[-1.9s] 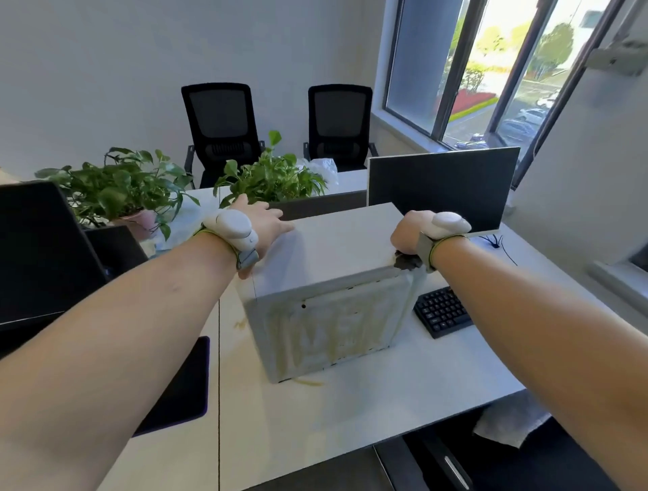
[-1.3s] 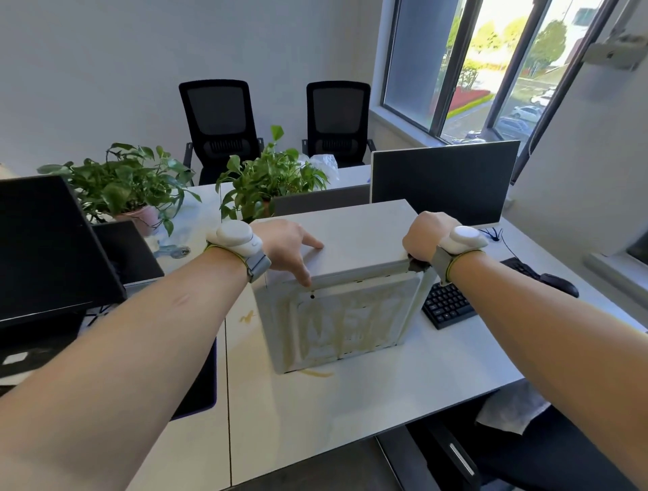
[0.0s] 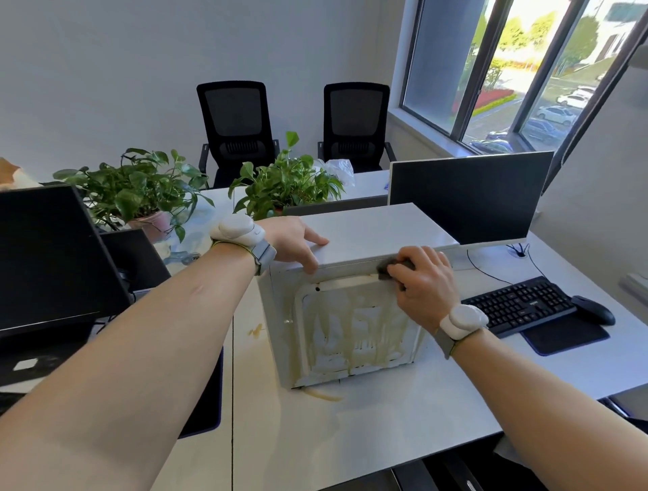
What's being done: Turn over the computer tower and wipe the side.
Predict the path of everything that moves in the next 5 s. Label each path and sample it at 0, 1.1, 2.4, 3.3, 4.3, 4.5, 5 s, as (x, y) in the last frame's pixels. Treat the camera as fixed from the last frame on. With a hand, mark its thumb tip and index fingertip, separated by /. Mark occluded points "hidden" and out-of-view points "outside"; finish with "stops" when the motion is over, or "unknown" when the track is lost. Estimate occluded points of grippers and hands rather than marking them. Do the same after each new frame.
white computer tower: (349, 285) (353, 287) (355, 286) (353, 285) (352, 292) (351, 293) (350, 304)
dark gray cloth: (393, 267) (383, 288) (292, 285) (328, 291) (409, 291) (376, 306) (391, 318)
left hand: (315, 269)/(330, 239) (317, 272)/(331, 242) (319, 253)/(330, 239) (318, 257)/(330, 236) (338, 282)/(330, 249) (338, 287)/(330, 254) (337, 302)/(330, 263)
right hand: (402, 272)/(399, 274) (388, 271)/(393, 272) (301, 292)/(300, 297) (337, 288)/(333, 290) (413, 289)/(426, 280) (379, 302)/(387, 293) (406, 307)/(412, 305)

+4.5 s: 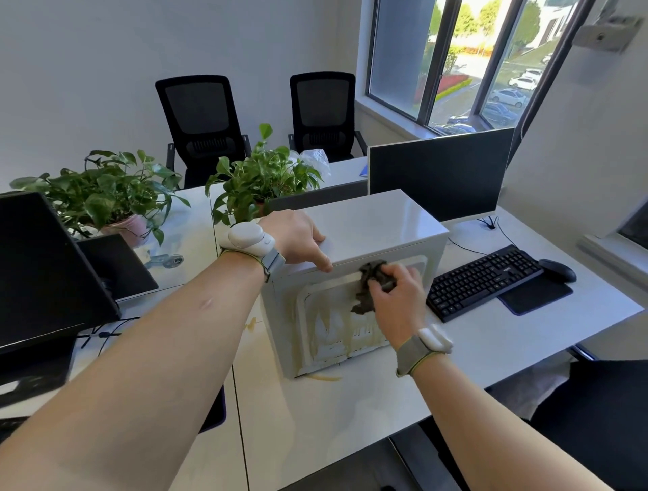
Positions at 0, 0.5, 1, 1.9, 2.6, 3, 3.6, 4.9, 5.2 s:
white computer tower: (347, 273) (348, 283) (360, 279) (363, 269) (359, 266) (358, 267) (350, 268) stops
dark gray cloth: (372, 283) (387, 293) (426, 295) (425, 267) (385, 274) (335, 294) (290, 312) (325, 304) (322, 310)
left hand: (336, 268)/(323, 239) (336, 282)/(324, 247) (378, 263)/(346, 246) (390, 246)/(382, 229) (305, 245)/(303, 232) stops
right hand: (374, 279)/(381, 270) (400, 281)/(406, 278) (433, 283)/(442, 282) (431, 249)/(437, 249) (372, 273)/(400, 260) (325, 300)/(346, 280) (282, 328)/(299, 298) (323, 317)/(329, 292) (326, 321)/(321, 302)

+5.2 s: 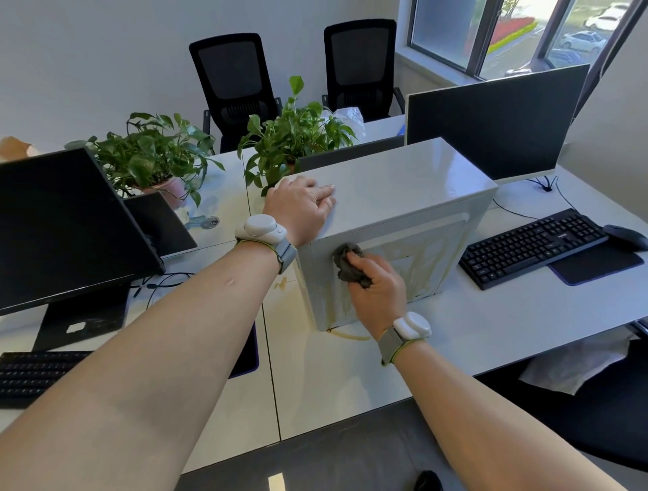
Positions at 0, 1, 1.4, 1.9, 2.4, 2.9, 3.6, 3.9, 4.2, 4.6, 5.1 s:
dark gray cloth: (349, 263) (362, 270) (375, 259) (386, 261) (390, 252) (404, 252) (417, 241) (434, 254) (447, 266) (465, 228) (447, 225)
left hand: (330, 196)/(331, 187) (331, 195)/(331, 187) (329, 196)/(331, 188) (327, 194)/(328, 197) (352, 193)/(328, 210) (344, 192)/(344, 196) (343, 192)/(346, 197) (343, 195)/(349, 187) (378, 189)/(393, 178) stops
right hand: (353, 274)/(349, 255) (362, 287)/(365, 260) (371, 272)/(373, 249) (385, 271)/(382, 249) (390, 267)/(386, 247) (400, 266)/(404, 244) (417, 253)/(421, 231) (438, 262)/(434, 246) (454, 268)/(462, 254) (470, 220)/(492, 222) (442, 236)/(470, 222)

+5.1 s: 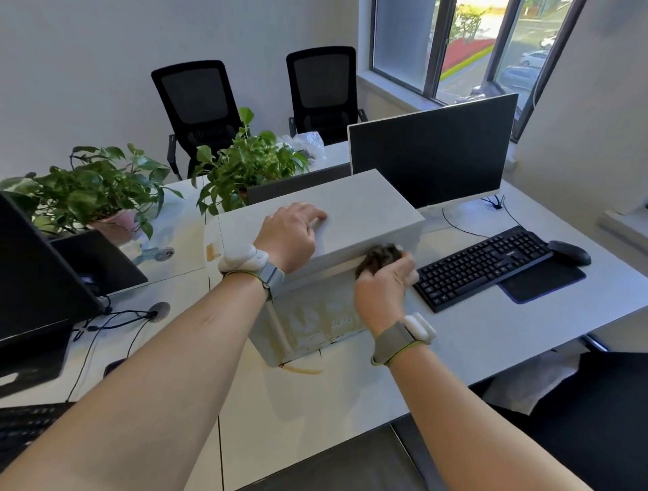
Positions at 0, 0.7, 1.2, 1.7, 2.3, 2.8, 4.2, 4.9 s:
dark gray cloth: (379, 259) (377, 275) (352, 291) (402, 265) (407, 292) (411, 277) (403, 315) (390, 319)
left hand: (305, 228)/(326, 217) (304, 227)/(325, 214) (302, 227)/(324, 216) (329, 214)/(320, 222) (335, 215)/(333, 206) stops
right hand: (374, 271)/(401, 255) (370, 273)/(382, 271) (349, 301)/(359, 283) (398, 260)/(404, 252) (410, 288)/(411, 278) (414, 279)/(415, 270) (413, 317)/(408, 312) (403, 314)/(413, 324)

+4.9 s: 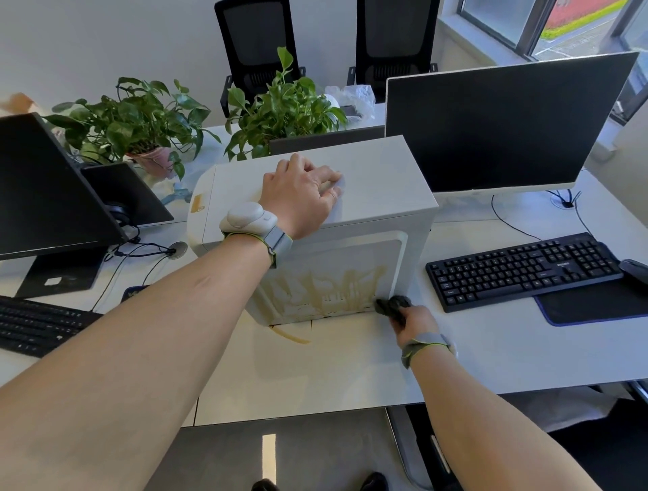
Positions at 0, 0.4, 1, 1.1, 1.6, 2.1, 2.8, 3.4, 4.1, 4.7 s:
dark gray cloth: (393, 308) (397, 314) (389, 315) (396, 312) (388, 314) (367, 317) (313, 326) (276, 330) (323, 320) (261, 322)
left hand: (335, 182)/(338, 173) (336, 181)/(337, 173) (336, 181)/(337, 173) (337, 181)/(338, 172) (335, 182)/(338, 172) (260, 190)/(274, 187) (260, 186)/(277, 186) (257, 187)/(276, 190) (263, 180)/(280, 175) (266, 176)/(281, 171)
right hand: (407, 306)/(419, 318) (410, 309)/(417, 315) (391, 310)/(400, 313) (398, 314)/(408, 315) (389, 320)/(394, 319) (355, 313)/(366, 306) (309, 328)/(329, 318) (268, 335)/(275, 329) (319, 328)/(325, 326) (254, 334)/(263, 331)

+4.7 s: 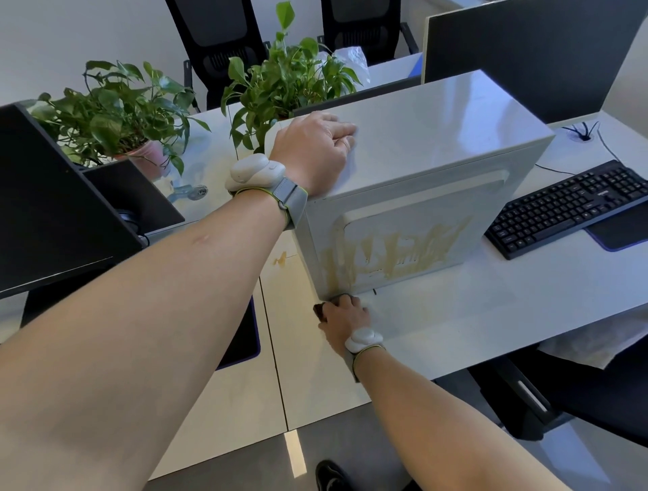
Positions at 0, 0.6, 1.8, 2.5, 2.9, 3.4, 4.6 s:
dark gray cloth: (326, 308) (377, 294) (351, 294) (384, 285) (335, 298) (327, 280) (420, 181)
left hand: (349, 133)/(356, 128) (348, 130)/(358, 126) (347, 123)/(355, 116) stops
right hand: (323, 321)/(330, 317) (377, 301)/(379, 293) (342, 305)/(348, 294) (384, 296)/(386, 282) (338, 302)/(340, 296) (333, 275)/(337, 277) (400, 174)/(432, 173)

